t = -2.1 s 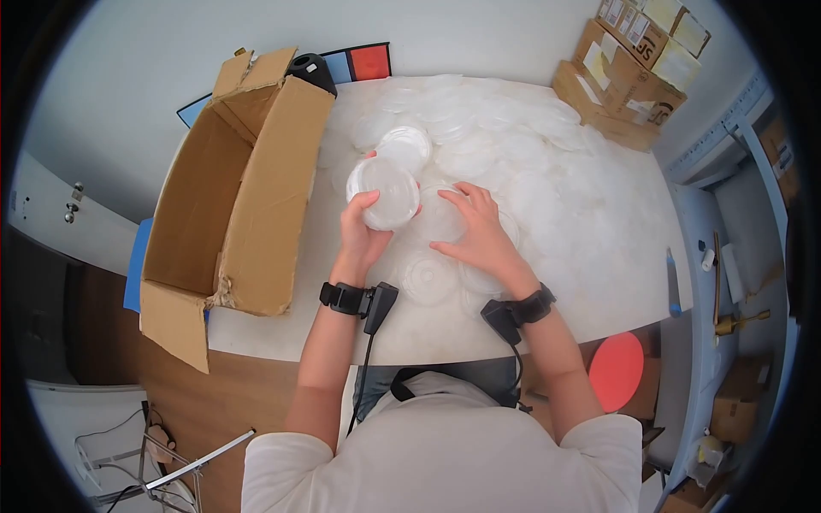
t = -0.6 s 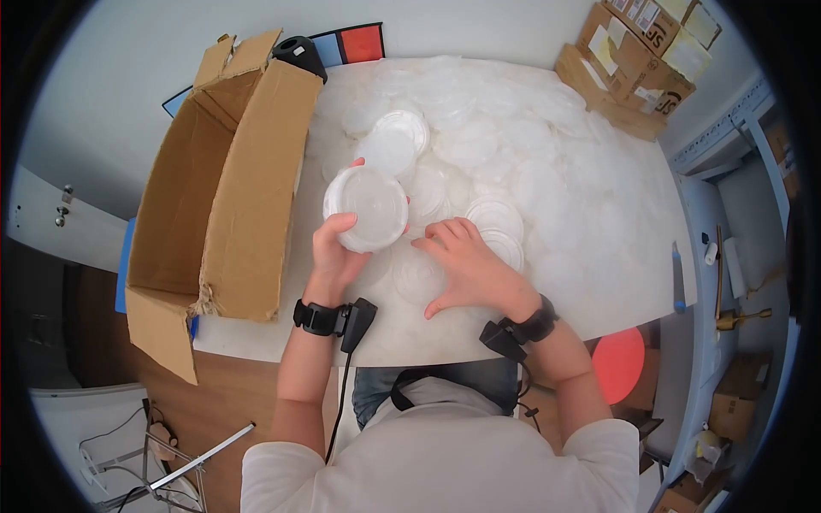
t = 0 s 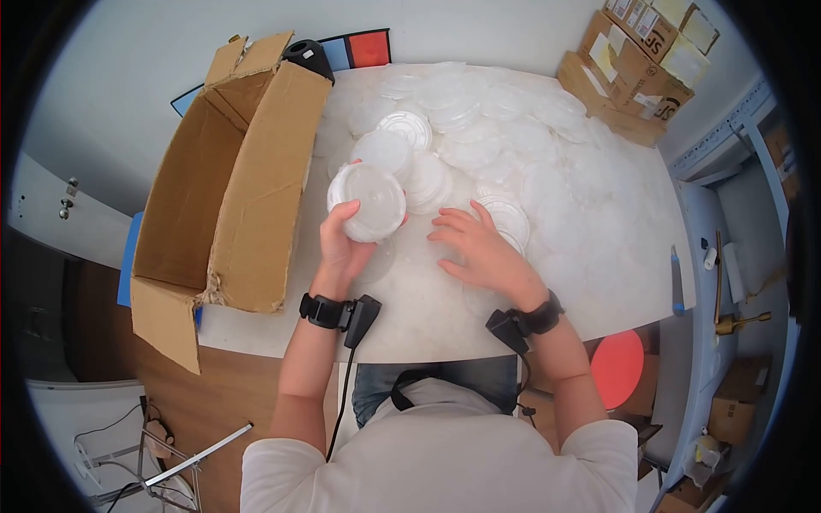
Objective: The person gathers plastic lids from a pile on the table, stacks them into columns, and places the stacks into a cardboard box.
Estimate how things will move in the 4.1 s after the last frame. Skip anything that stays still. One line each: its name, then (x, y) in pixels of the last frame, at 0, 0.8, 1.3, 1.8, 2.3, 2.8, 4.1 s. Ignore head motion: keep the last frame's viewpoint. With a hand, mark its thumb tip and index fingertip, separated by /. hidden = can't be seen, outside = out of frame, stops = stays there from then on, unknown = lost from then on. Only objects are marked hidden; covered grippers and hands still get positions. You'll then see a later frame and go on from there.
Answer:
stack of clear plastic lids: (367, 201) (428, 237) (409, 216) (415, 210) (445, 229) (442, 227) (428, 216)
clear plastic lid: (502, 223) (502, 223) (494, 219) (489, 202) (462, 227) hidden hidden
left hand: (353, 198)/(363, 163) (417, 242)/(440, 189) (399, 217)/(408, 177) (410, 201)/(411, 173) (439, 235)/(450, 183) (435, 243)/(453, 185) (440, 238)/(424, 175)
right hand: (446, 269)/(431, 235) (452, 220)/(447, 199) (483, 220)/(503, 193) (509, 177)/(511, 172) (463, 207)/(471, 194) (458, 208)/(464, 187) (446, 248)/(456, 179)

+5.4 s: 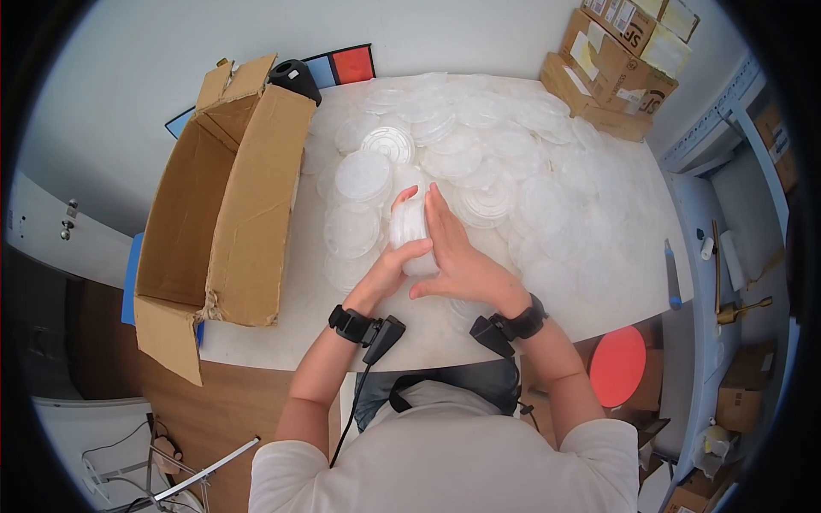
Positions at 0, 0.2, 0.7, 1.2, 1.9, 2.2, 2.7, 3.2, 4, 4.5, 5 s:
stack of clear plastic lids: (413, 235) (416, 231) (401, 222) (402, 224) (419, 236) (445, 213) (220, 266) (243, 157) hidden hidden hidden
clear plastic lid: (486, 196) (486, 196) (477, 199) (443, 223) (428, 235) hidden hidden hidden hidden hidden hidden
left hand: (427, 240)/(413, 189) (418, 238)/(416, 191) (395, 218)/(395, 188) (401, 217)/(406, 186) (403, 225)/(423, 190) (416, 209)/(399, 175) (232, 311)/(169, 212) (242, 158)/(249, 151) (250, 129)/(237, 116) (412, 359)/(408, 310) (454, 304)/(470, 260)
right hand: (409, 293)/(434, 190) (426, 264)/(430, 190) (477, 196)/(480, 176) (459, 213)/(461, 185) (433, 228)/(433, 193) (449, 213)/(458, 177) (474, 206)/(472, 174) (469, 209)/(465, 191) (449, 255)/(448, 204) (458, 211)/(463, 183) (505, 189)/(508, 180)

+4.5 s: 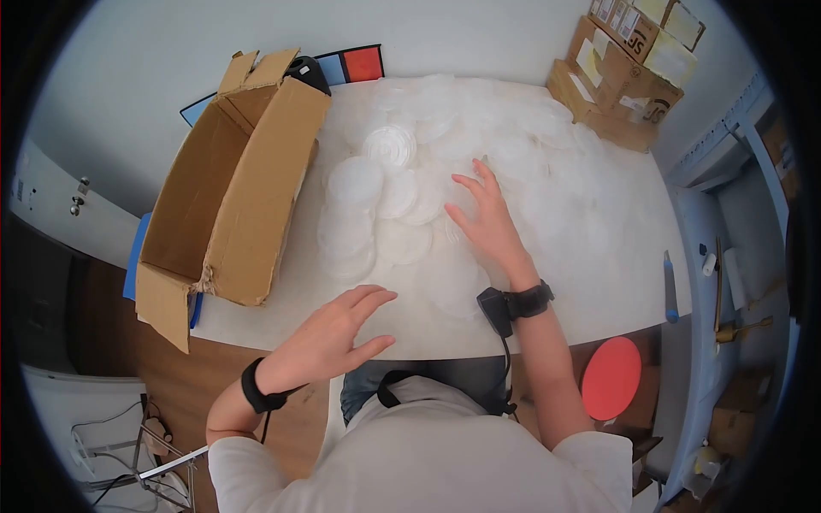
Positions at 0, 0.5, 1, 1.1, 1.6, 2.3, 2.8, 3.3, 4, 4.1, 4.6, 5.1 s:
stack of translucent plastic lids: (457, 285) (457, 285) (462, 289) (462, 289) (447, 241) (400, 224) (394, 210) (390, 212) (413, 216) (413, 216) (400, 205) (410, 198)
bunch of clear plastic lids: (468, 205) (481, 200) (464, 205) (468, 200) (505, 167) (446, 210) (431, 229) (434, 217) (433, 222) (435, 219) (450, 208) (470, 197)
left hand: (391, 344)/(392, 296) (442, 298)/(461, 255) (457, 337)/(475, 264) (456, 338)/(485, 273) (442, 279)/(459, 222) (382, 205)/(433, 182) (380, 189)/(406, 169) (363, 187)/(398, 165) (427, 220)/(425, 177) (416, 214)/(426, 176) (423, 218)/(408, 171) (433, 229)/(396, 165)
right hand: (451, 207)/(457, 179) (498, 188)/(502, 179) (473, 213)/(484, 197) (476, 204)/(487, 188) (515, 172)/(519, 170) (451, 210)/(449, 195) (435, 239)/(430, 225) (444, 220)/(445, 209) (415, 256)/(425, 184) (418, 251)/(434, 181) (428, 236)/(454, 172) (443, 216)/(475, 164)

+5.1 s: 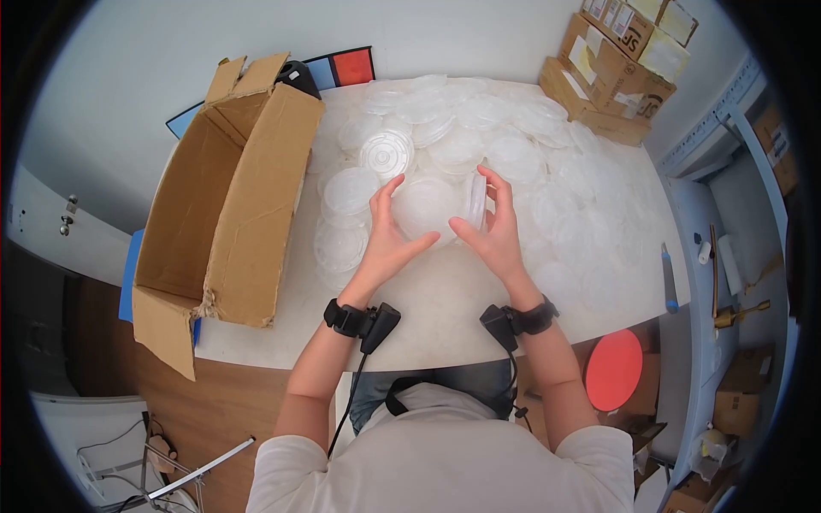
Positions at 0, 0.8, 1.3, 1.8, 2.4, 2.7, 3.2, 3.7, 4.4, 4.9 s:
stack of translucent plastic lids: (421, 209) (392, 223) (386, 237) (419, 249) (412, 245) (413, 244) (426, 238) (410, 227) (353, 211) (341, 201)
bunch of clear plastic lids: (476, 203) (465, 209) (446, 221) (446, 219) (422, 244) hidden hidden hidden hidden hidden
bunch of clear plastic lids: hidden hidden hidden hidden hidden hidden hidden hidden (410, 217) (458, 186)
left hand: (439, 237)/(398, 172) (384, 197)/(397, 196) (393, 211)/(412, 208) (421, 216)/(429, 224) (406, 211)/(423, 211) (401, 205)/(425, 200) (406, 198)/(438, 188) (406, 212)/(416, 184) (339, 186)/(359, 176) (320, 190)/(340, 160)
right hand: (449, 223)/(479, 169) (441, 231)/(467, 177) (436, 228)/(459, 184) (432, 228)/(454, 189) (410, 277)/(405, 209) (404, 281)/(405, 214) (409, 280)/(416, 204) (424, 267)/(432, 185) (433, 245)/(401, 212) (461, 209)/(464, 185)

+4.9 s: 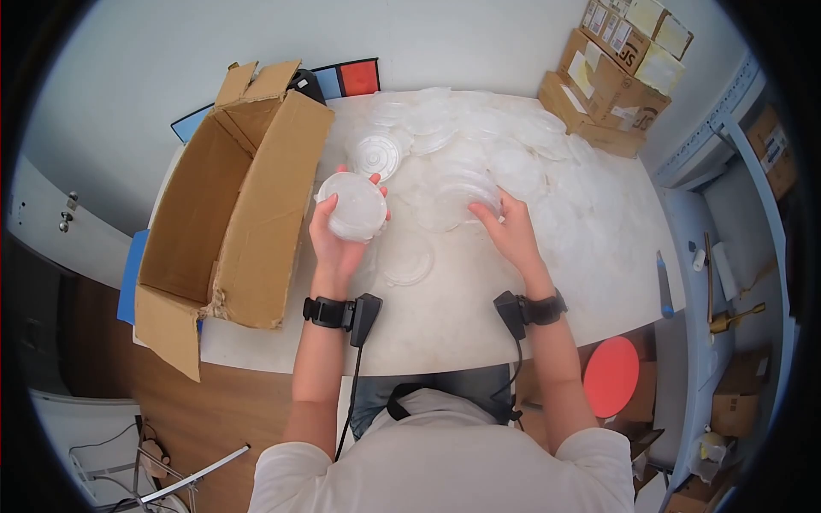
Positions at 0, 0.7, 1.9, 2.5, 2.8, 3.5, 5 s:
stack of translucent plastic lids: (351, 206) (420, 233) (423, 239) (427, 242) (423, 238) (332, 298) (441, 237)
bunch of clear plastic lids: (463, 195) (438, 239) (451, 236) hidden hidden hidden hidden
small stack of plastic lids: (362, 200) (362, 200) (362, 200) (362, 200) (362, 200) (355, 213) (469, 209)
left hand: (332, 195)/(350, 167) (383, 200)/(422, 183) (414, 225)/(440, 203) (414, 218)/(444, 216) (419, 234)/(435, 207) (341, 299)/(330, 260) (440, 228)/(449, 198)
right hand: (466, 217)/(469, 195) (447, 232)/(439, 197) (450, 226)/(457, 203) (429, 246)/(426, 206) (430, 239)/(431, 192) (353, 250)/(336, 205) (462, 220)/(472, 178)

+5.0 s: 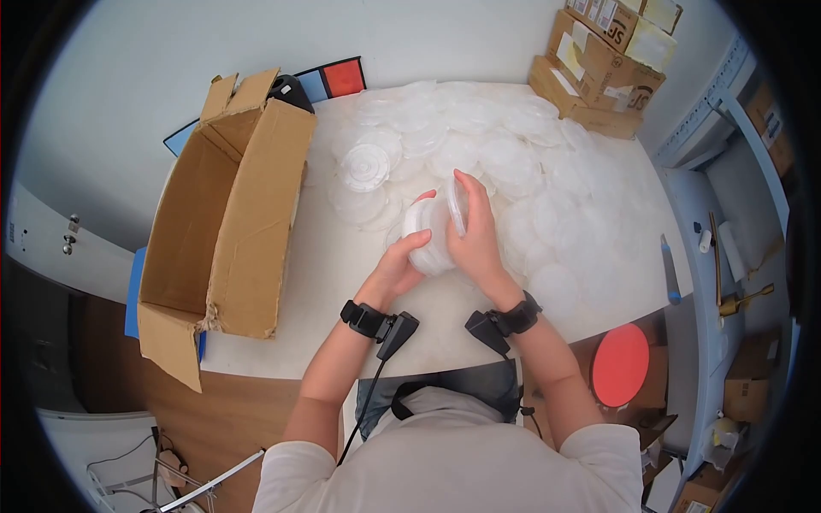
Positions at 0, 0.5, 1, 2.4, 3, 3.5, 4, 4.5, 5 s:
stack of translucent plastic lids: (428, 236) (415, 225) (406, 221) (169, 219) hidden hidden hidden hidden hidden
small stack of clear lids: hidden hidden hidden (413, 247) (413, 247) (413, 247) (426, 225) (419, 231) (403, 236)
left hand: (425, 227)/(436, 195) (427, 230)/(416, 185) (418, 226)/(409, 181) (165, 217)/(160, 189) (267, 160)/(263, 162) (253, 225)/(233, 152) (409, 212)/(422, 221) (392, 201)/(406, 200) (352, 201)/(398, 189)
right hand: (450, 217)/(456, 173) (422, 248)/(446, 175) (422, 264)/(440, 183) (440, 232)/(440, 192) (440, 235)/(438, 211) (419, 300)/(396, 231) (428, 240)/(420, 203) (412, 262)/(415, 203) (408, 277)/(403, 218)

